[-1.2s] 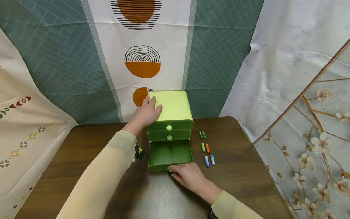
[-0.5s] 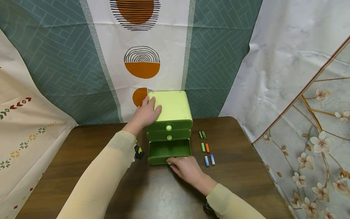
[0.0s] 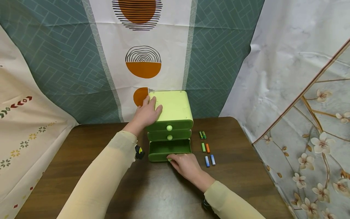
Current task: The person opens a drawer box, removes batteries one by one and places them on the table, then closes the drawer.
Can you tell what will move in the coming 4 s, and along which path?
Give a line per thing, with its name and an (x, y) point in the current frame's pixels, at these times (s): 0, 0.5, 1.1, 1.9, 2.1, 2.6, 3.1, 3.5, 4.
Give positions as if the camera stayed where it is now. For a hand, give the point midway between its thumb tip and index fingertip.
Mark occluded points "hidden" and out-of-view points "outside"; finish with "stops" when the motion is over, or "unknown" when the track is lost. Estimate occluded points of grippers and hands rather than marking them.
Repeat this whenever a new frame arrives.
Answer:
green plastic drawer: (170, 151) (170, 150) (170, 147) (170, 145) stops
right hand: (167, 160) (167, 157) (167, 152) (167, 149) stops

